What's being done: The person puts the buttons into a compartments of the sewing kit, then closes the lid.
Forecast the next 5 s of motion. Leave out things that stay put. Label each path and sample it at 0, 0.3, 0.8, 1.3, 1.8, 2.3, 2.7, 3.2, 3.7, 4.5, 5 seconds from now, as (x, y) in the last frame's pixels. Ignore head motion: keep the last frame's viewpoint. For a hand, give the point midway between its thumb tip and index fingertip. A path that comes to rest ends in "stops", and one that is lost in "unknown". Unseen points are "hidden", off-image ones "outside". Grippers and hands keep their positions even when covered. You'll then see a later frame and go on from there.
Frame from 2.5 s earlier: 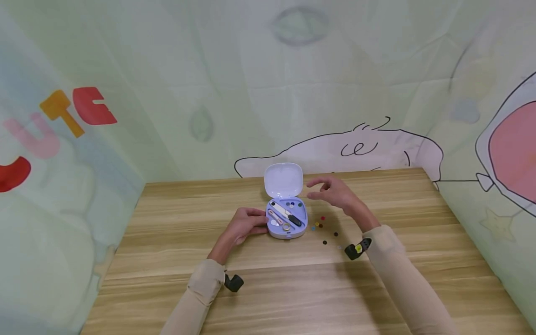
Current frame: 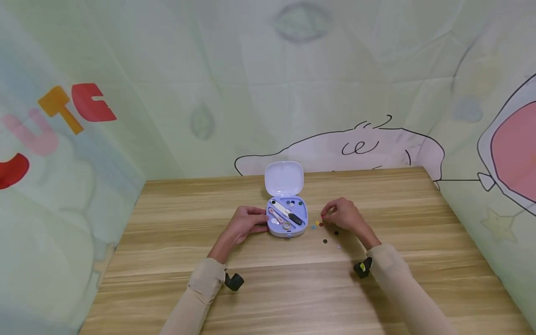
pink button: (322, 218) (322, 218) (321, 219) (314, 215) (306, 205) (299, 202) (297, 198) (293, 208) stops
right hand: (312, 217) (312, 217) (311, 219) (305, 210) (296, 204) (288, 200) (287, 195) (290, 189) (297, 191) (314, 200) (321, 210)

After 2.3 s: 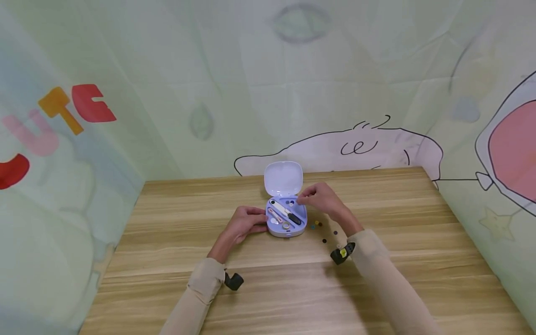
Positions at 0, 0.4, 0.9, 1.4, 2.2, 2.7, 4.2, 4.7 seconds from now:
right hand: (288, 200) (286, 195) (289, 189) (297, 191) (313, 200) (320, 209) (325, 230) (325, 232)

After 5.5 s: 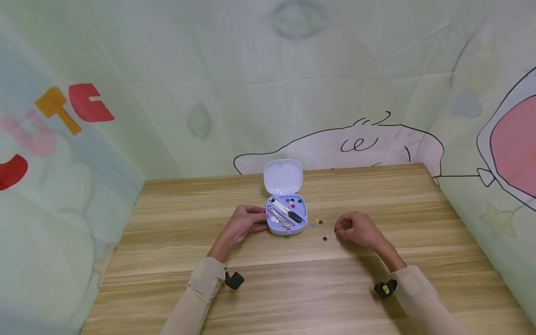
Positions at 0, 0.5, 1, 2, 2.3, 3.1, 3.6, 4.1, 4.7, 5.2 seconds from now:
dark purple button: (336, 230) (334, 221) (324, 211) (300, 200) (299, 200) (295, 204) stops
right hand: (326, 231) (323, 221) (315, 210) (291, 200) (289, 198) (289, 191) (299, 195) (306, 201) (309, 212) (308, 219)

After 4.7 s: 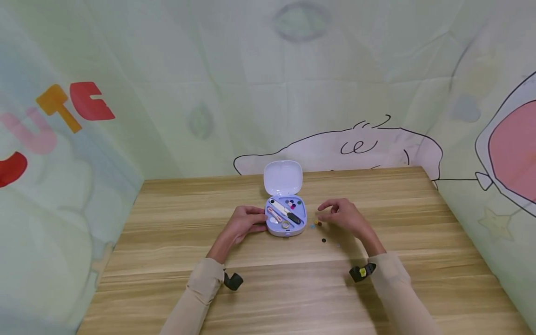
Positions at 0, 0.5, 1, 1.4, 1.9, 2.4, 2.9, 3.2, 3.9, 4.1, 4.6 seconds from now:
dark red button: (320, 223) (320, 223) (319, 224) (319, 224) (321, 226) (320, 227) (318, 222) (315, 216) (300, 202) (298, 201) (294, 200)
right hand: (308, 213) (308, 220) (308, 223) (310, 224) (312, 226) (311, 226) (310, 221) (307, 215) (292, 202) (289, 201) (285, 197)

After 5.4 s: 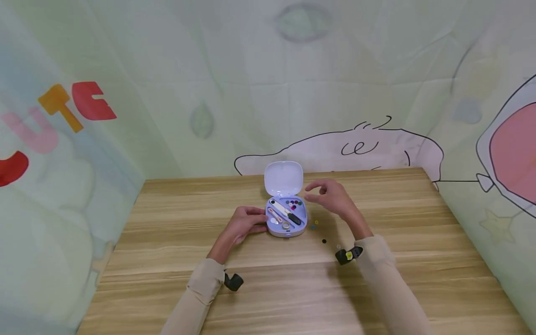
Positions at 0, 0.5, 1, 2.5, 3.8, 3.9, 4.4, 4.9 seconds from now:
right hand: (295, 193) (302, 199) (304, 205) (307, 222) stops

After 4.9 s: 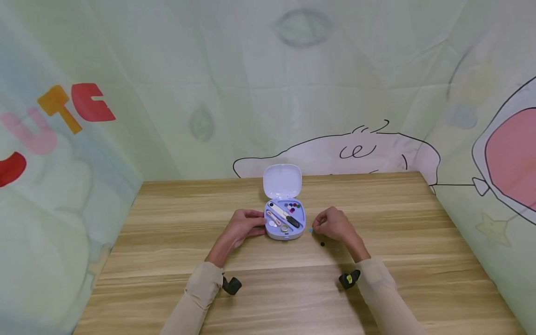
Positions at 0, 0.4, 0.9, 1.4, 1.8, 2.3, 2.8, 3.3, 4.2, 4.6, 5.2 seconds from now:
yellow button: (315, 226) (314, 227) (314, 226) (313, 214) (307, 206) (300, 203) (299, 209) stops
right hand: (304, 227) (304, 228) (304, 224) (302, 211) (297, 205) (290, 201) (291, 197) (296, 199) (302, 214) (302, 220) (299, 228)

